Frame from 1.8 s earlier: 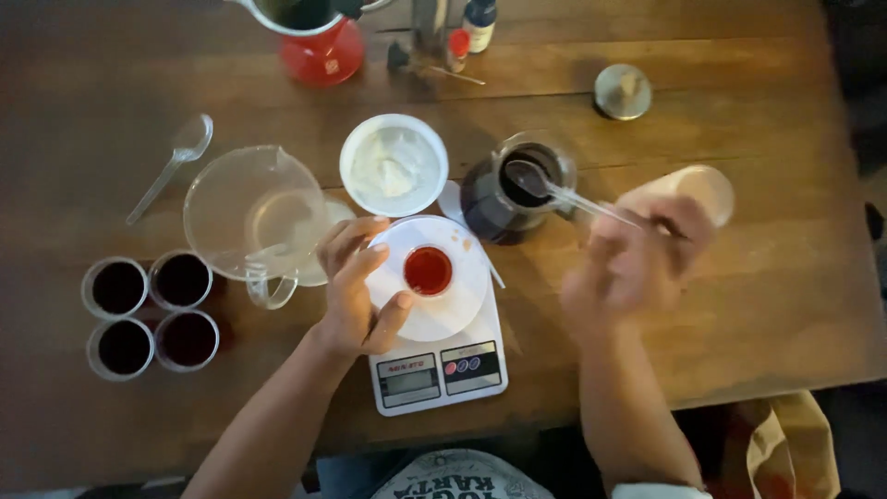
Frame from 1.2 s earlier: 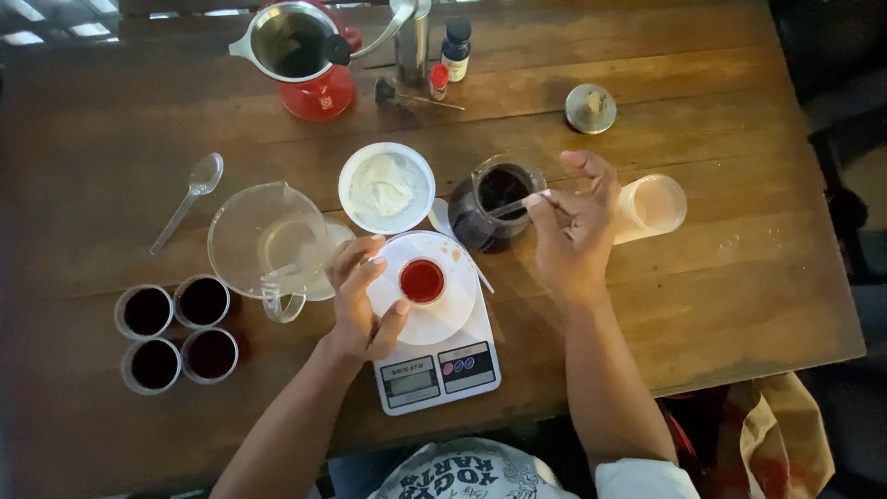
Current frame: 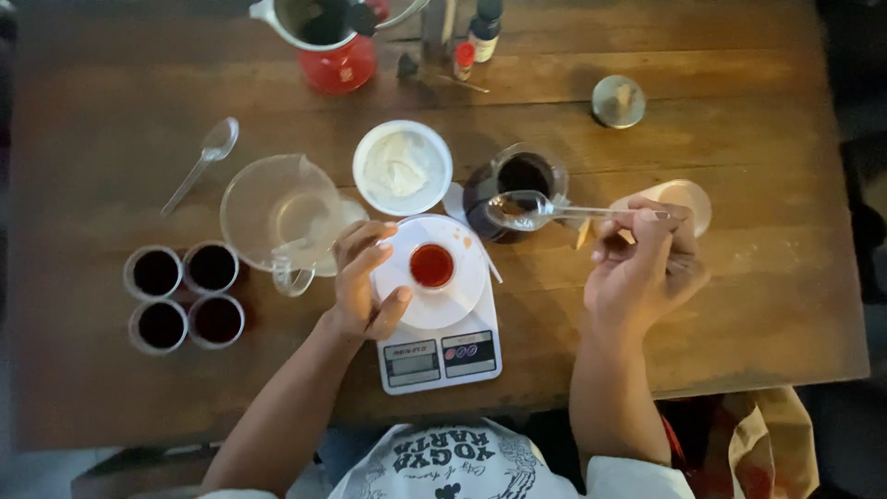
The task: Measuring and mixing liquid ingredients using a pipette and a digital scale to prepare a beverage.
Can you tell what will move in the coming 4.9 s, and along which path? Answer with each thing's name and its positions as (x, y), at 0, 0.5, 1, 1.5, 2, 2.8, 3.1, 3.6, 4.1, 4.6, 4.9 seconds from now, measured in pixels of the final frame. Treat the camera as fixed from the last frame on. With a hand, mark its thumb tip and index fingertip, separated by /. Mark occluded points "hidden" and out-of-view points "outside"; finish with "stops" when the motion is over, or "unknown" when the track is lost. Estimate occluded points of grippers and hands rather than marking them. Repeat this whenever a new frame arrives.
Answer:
clear plastic spoon: (575, 212) (490, 285) (502, 288) (613, 204) (555, 196) (543, 188) (535, 186) (538, 181) (540, 174) (552, 195) (576, 195)
left hand: (406, 289)/(391, 253) (403, 288)/(390, 249) (396, 305)/(393, 251) (392, 302)/(381, 252) (397, 304)/(389, 257) (407, 303)/(397, 256) (414, 302)/(401, 258) (417, 302)/(399, 258) (417, 299)/(400, 258) stops
right hand: (636, 210)/(632, 218) (513, 300)/(511, 300) (533, 310)/(539, 307) (680, 218)/(673, 249) (582, 180)/(584, 170) (567, 173)/(551, 173) (554, 175)/(543, 171) (558, 175)/(551, 175) (560, 172)/(554, 169) (575, 182)/(579, 177) (625, 195)/(633, 189)

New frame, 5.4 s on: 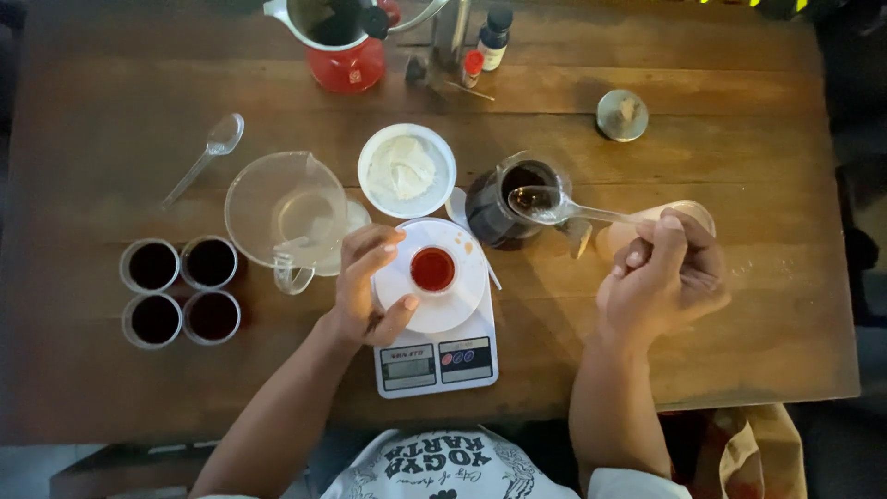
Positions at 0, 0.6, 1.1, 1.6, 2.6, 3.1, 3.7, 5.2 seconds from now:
clear plastic spoon: (588, 213) (513, 263) (492, 284) (592, 202) (563, 197) (582, 198) (536, 239) (550, 203)
left hand: (413, 297)/(397, 254) (409, 295)/(396, 252) (412, 297)/(399, 248) (415, 294)/(396, 251) (411, 295)/(393, 250) (415, 296)/(399, 250) (415, 293)/(395, 248) (392, 283)/(378, 243)
right hand: (668, 215)/(660, 227) (574, 246)/(577, 242) (533, 292)/(529, 294) (651, 230)/(644, 228) (621, 187)/(622, 186) (651, 199)/(655, 200) (608, 229)/(604, 226) (572, 204)/(569, 204)

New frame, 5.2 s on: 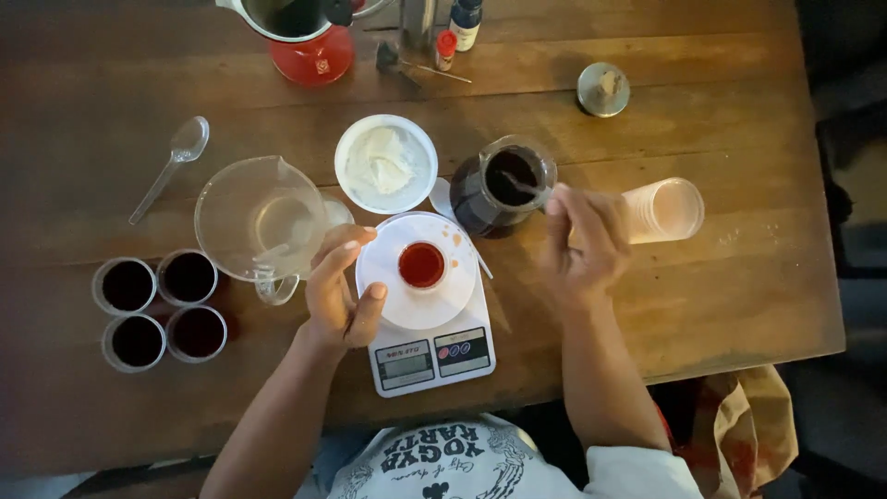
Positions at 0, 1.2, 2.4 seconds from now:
clear plastic spoon: (534, 191) (576, 205) (481, 297)
right hand: (556, 191)/(553, 192) (659, 213)/(651, 223) (517, 328)/(519, 322)

